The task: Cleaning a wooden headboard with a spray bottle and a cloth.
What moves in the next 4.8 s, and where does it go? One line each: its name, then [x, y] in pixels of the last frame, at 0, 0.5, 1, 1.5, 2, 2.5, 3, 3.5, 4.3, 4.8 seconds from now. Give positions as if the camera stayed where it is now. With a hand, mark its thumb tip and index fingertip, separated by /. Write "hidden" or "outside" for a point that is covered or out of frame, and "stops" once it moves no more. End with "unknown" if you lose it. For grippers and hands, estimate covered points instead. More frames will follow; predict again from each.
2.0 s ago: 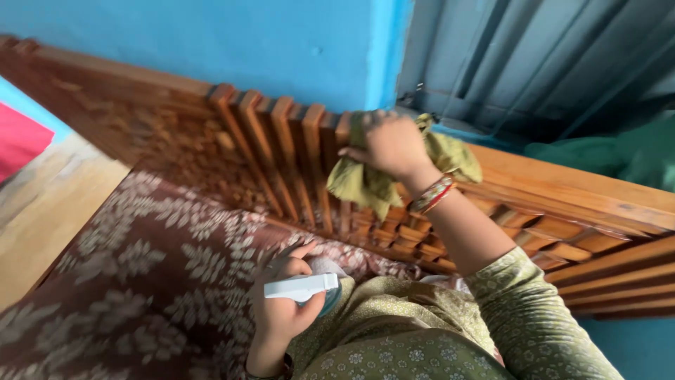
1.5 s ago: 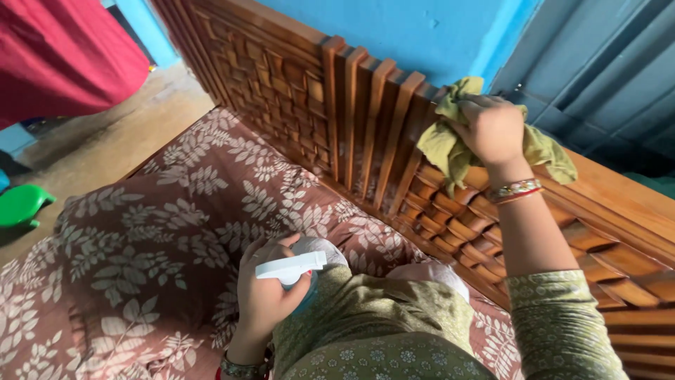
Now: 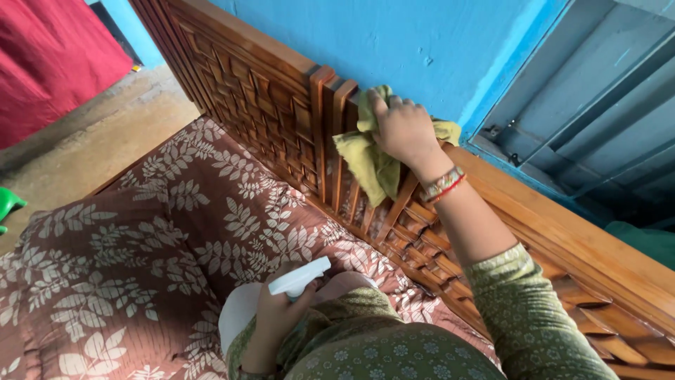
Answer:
olive green cloth: [374, 148] [354, 116] [359, 116] [347, 169] [347, 138] [348, 134] [350, 130] [546, 182] [533, 218] outside
clear spray bottle with white trigger: [301, 284] [283, 300] [272, 321] [266, 270] [260, 99] [292, 119] [260, 212] [259, 272] [365, 306] [418, 307]
left hand: [314, 284]/[308, 270] [297, 295]/[287, 282] [288, 318]/[280, 305] [283, 270]/[283, 258] [280, 93]/[282, 81] [313, 112]/[319, 99] [278, 204]/[281, 193] [279, 266]/[283, 255] [384, 307]/[385, 299] [436, 313]/[437, 304]
right hand: [378, 128]/[375, 86] [363, 119]/[353, 72] [356, 131]/[322, 111] [330, 163]/[335, 159] [351, 133]/[342, 81] [352, 131]/[343, 82] [353, 126]/[354, 84] [582, 197]/[609, 152] [525, 220]/[565, 181] outside

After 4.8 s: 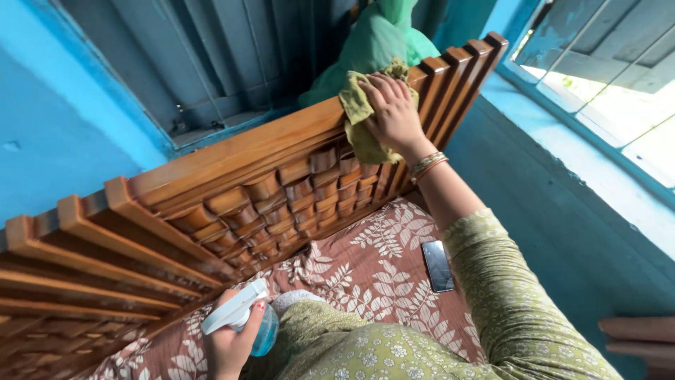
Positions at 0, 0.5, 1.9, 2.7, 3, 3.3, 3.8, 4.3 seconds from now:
olive green cloth: [369, 114] [363, 102] [449, 77] [503, 58] [499, 43] [527, 19] [534, 44] [505, 48]
clear spray bottle with white trigger: [249, 319] [257, 255] [291, 169] [287, 172] [284, 175] [263, 196] [274, 205] [308, 155]
left hand: [260, 304]/[255, 299] [268, 242]/[262, 228] [302, 158]/[306, 133] [293, 166]/[298, 143] [291, 167]/[296, 131] [257, 186]/[263, 142] [262, 191]/[269, 158] [314, 146]/[317, 110]
right hand: [368, 119]/[361, 80] [365, 127]/[356, 98] [449, 72]/[459, 64] [453, 48]/[453, 57] [473, 38]/[471, 39] [494, 15]/[500, 19] [485, 32]/[491, 38] [496, 36]/[519, 31]

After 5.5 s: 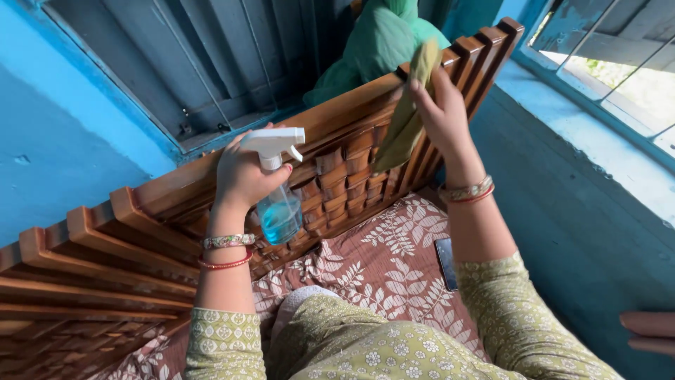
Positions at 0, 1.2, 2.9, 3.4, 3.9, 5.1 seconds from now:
olive green cloth: [408, 111] [345, 120] hidden hidden [462, 74] [366, 84]
clear spray bottle with white trigger: [275, 185] [277, 194] [291, 175] [290, 178] [295, 175] [284, 198]
left hand: [289, 165]/[286, 134] [292, 174]/[288, 149] [294, 168]/[289, 159] [299, 168]/[288, 162] [303, 162]/[301, 127] [294, 182]/[282, 144]
right hand: [412, 83]/[415, 71] [358, 159]/[321, 107] unknown

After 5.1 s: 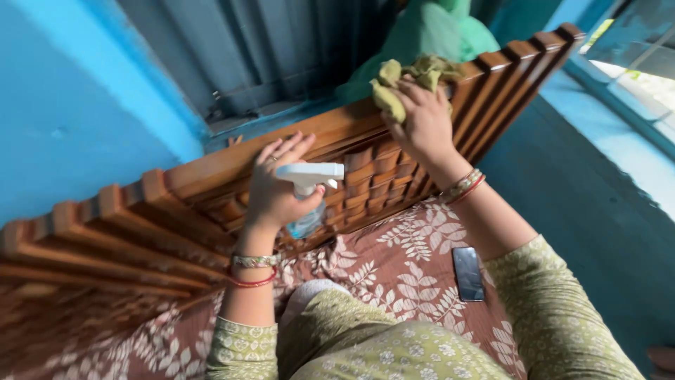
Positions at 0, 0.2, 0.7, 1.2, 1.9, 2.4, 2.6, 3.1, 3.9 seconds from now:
olive green cloth: [411, 84] [303, 121] [147, 195] [92, 213] outside outside outside outside outside
clear spray bottle with white trigger: [308, 201] [270, 271] outside outside outside outside outside outside outside
left hand: [321, 185]/[313, 144] [278, 260]/[269, 250] outside outside outside outside outside outside outside
right hand: [387, 114]/[391, 90] [294, 158]/[282, 120] [151, 232]/[133, 194] [76, 215]/[100, 199] outside outside outside outside outside

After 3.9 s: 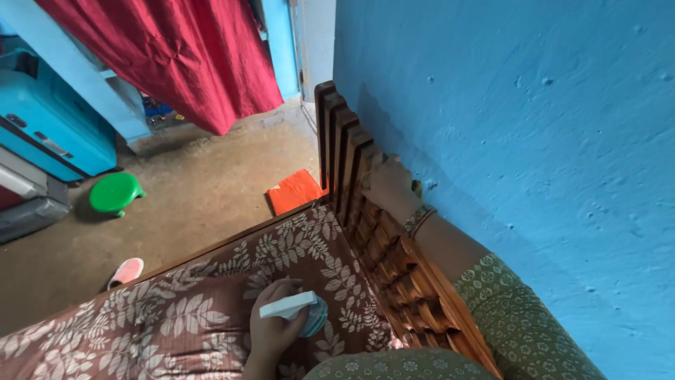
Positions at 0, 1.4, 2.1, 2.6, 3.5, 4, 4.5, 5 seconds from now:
olive green cloth: [385, 174] [402, 164] [362, 127] [357, 96] [349, 107] [349, 100] [376, 102] [376, 130]
clear spray bottle with white trigger: [298, 311] [254, 241] [256, 231] [213, 186] [314, 96] [323, 91] [315, 66] [303, 65]
left hand: [306, 306]/[298, 293] [265, 236]/[258, 227] [266, 227]/[260, 218] [222, 184]/[220, 177] [322, 93]/[329, 78] [334, 90]/[343, 76] [328, 64]/[338, 53] [309, 67]/[310, 61]
right hand: [361, 194]/[382, 148] [386, 167]/[397, 153] [356, 150]/[369, 116] [353, 116]/[364, 88] [342, 130]/[351, 106] [344, 121]/[346, 98] [367, 108]/[379, 107] [363, 137]/[387, 127]

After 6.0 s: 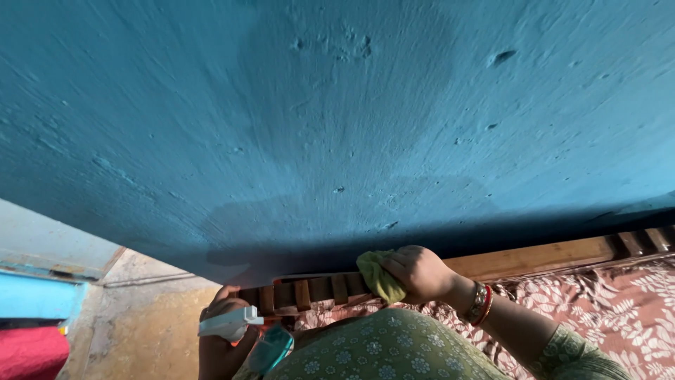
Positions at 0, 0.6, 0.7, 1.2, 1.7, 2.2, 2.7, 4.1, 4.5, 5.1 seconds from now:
olive green cloth: [382, 275] [384, 275] [386, 270] [451, 248] [484, 231] [506, 221] [534, 221] [407, 315] [399, 322] [356, 323]
clear spray bottle with white trigger: [255, 338] [256, 334] [260, 331] [305, 316] [320, 313] [294, 303] [329, 299] hidden hidden [290, 328]
left hand: [256, 328]/[250, 315] [259, 327]/[255, 316] [262, 325]/[260, 316] [316, 319]/[308, 303] [326, 313]/[325, 300] [307, 297]/[302, 285] [337, 299]/[336, 282] unknown
right hand: [388, 293]/[381, 261] [394, 284]/[383, 258] [397, 282]/[386, 254] [435, 277]/[442, 234] [465, 254]/[480, 234] [486, 226]/[498, 218] [510, 227]/[524, 218] [366, 310]/[386, 303] [362, 321]/[382, 312] [328, 329]/[335, 316]

